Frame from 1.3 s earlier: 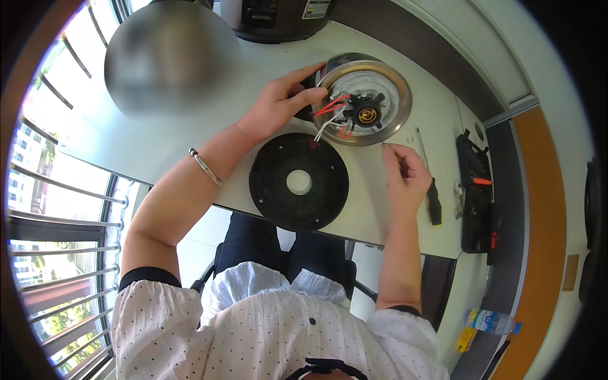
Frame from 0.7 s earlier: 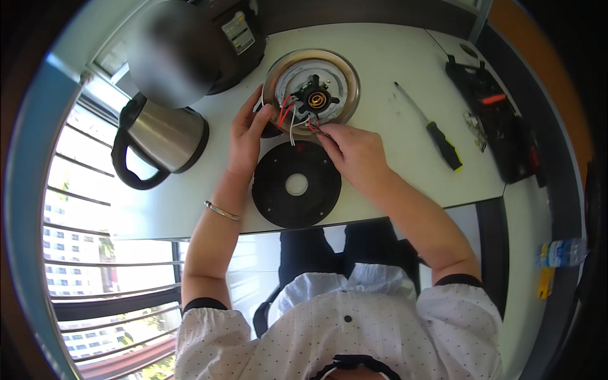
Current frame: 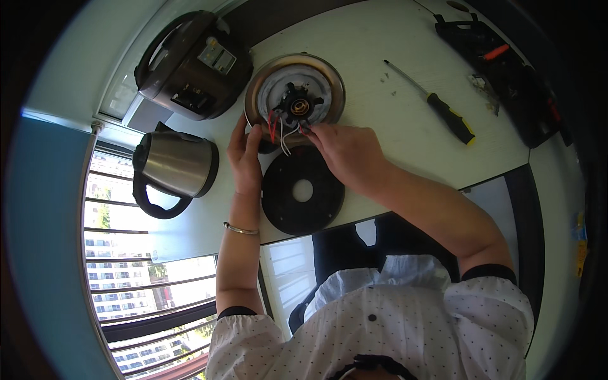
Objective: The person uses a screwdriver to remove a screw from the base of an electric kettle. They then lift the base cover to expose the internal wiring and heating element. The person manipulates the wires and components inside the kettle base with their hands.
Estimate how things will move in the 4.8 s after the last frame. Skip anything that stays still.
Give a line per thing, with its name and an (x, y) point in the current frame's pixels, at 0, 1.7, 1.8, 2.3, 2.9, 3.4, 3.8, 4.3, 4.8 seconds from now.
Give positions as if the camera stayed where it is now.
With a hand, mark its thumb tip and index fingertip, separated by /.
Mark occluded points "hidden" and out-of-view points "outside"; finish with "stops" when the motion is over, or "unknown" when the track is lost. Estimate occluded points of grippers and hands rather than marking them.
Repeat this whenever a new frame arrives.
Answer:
thin metal tweezers: (308, 129) (318, 127) (316, 126) (315, 128) (338, 127) (339, 108) (335, 112) (331, 108) (335, 106)
left hand: (257, 126)/(251, 111) (273, 129)/(253, 108) (271, 129)/(252, 108) (261, 130)/(254, 112) (260, 132)/(248, 112) (252, 135)/(249, 114) (253, 136)/(249, 114) (254, 137)/(251, 116) (258, 136)/(254, 114)
right hand: (316, 139)/(325, 140) (323, 135)/(336, 139) (324, 136)/(337, 140) (331, 138)/(333, 137) (333, 127)/(338, 128) (340, 114)/(346, 113) (335, 117)/(342, 117) (333, 115)/(339, 113) (336, 113)/(338, 112)

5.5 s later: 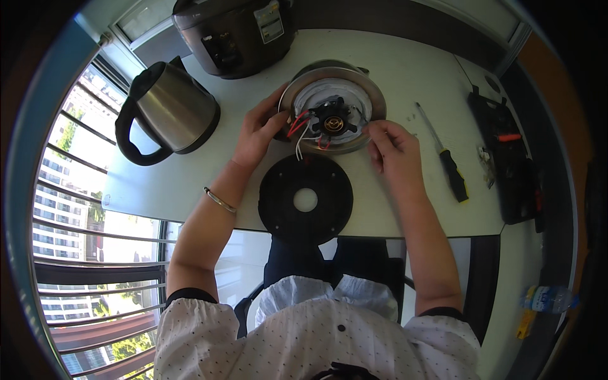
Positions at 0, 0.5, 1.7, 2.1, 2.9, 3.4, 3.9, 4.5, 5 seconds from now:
thin metal tweezers: (366, 122) (371, 120) (373, 118) (373, 119) (374, 117) (377, 117) (378, 116) stops
left hand: (285, 115)/(285, 86) (291, 112)/(289, 84) (296, 115)/(292, 84) (295, 115)/(291, 85) (298, 115)/(296, 84) (300, 114)/(295, 85) (301, 114)/(298, 85) stops
right hand: (370, 128)/(363, 132) (374, 126)/(370, 126) (377, 129)/(378, 123) (377, 130)/(378, 125) (380, 127)/(379, 120) (382, 126)/(380, 120) (383, 125)/(381, 120) stops

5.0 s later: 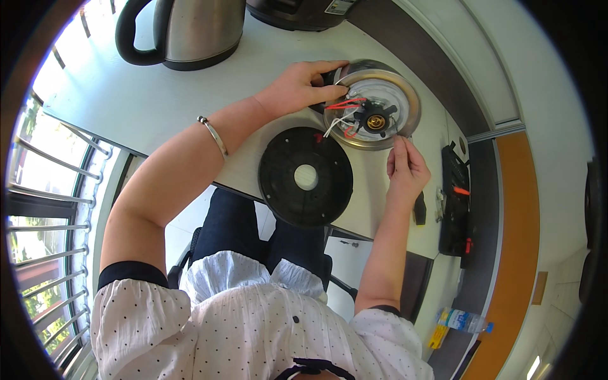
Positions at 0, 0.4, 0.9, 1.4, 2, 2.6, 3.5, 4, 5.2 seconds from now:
steel kettle with exposed wiring: (371, 105) (371, 105) (367, 104) (368, 105) (367, 105) (368, 105) (369, 105) (369, 105) (359, 103)
thin metal tweezers: (397, 133) (394, 130) (389, 130) (382, 131) (379, 133) (383, 135) (385, 136) (393, 146) (375, 170)
left hand: (341, 93)/(345, 66) (341, 89)/(343, 64) (339, 87)/(339, 64) (334, 86)/(335, 62) (334, 86)/(336, 63) (334, 87)/(338, 64) (339, 87)/(340, 65) (338, 90)/(341, 65) (316, 83)/(320, 66)
right hand: (398, 141)/(395, 136) (395, 139)/(393, 134) (391, 140)/(389, 134) (384, 141)/(383, 136) (381, 143)/(382, 139) (384, 143)/(385, 139) (385, 144)/(386, 141) (389, 146)/(389, 145) (378, 176)/(380, 173)

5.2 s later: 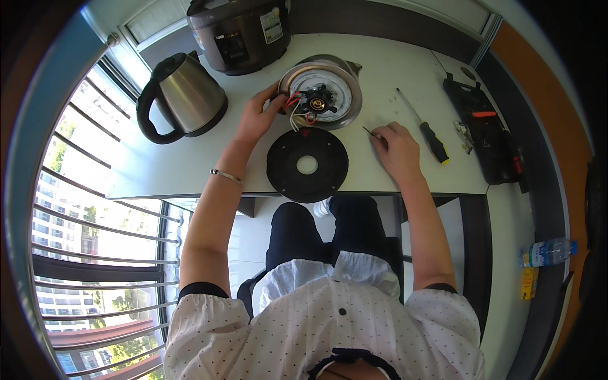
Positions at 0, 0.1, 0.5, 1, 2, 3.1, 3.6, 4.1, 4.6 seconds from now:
left hand: (284, 99)/(283, 85) (279, 99)/(274, 83) (271, 183)/(274, 167) (268, 262)/(265, 250) (276, 275)/(274, 266) (377, 313)/(392, 300) (310, 205)/(308, 194) (303, 174)/(302, 157) (275, 110)/(271, 90)
right hand: (377, 138)/(377, 135) (376, 138)/(377, 135) (374, 196)/(380, 195) (393, 243)/(392, 232) (393, 262)/(389, 255) (384, 231)/(386, 227) (380, 157)/(377, 146) (389, 145)/(383, 134) (382, 141)/(378, 122)

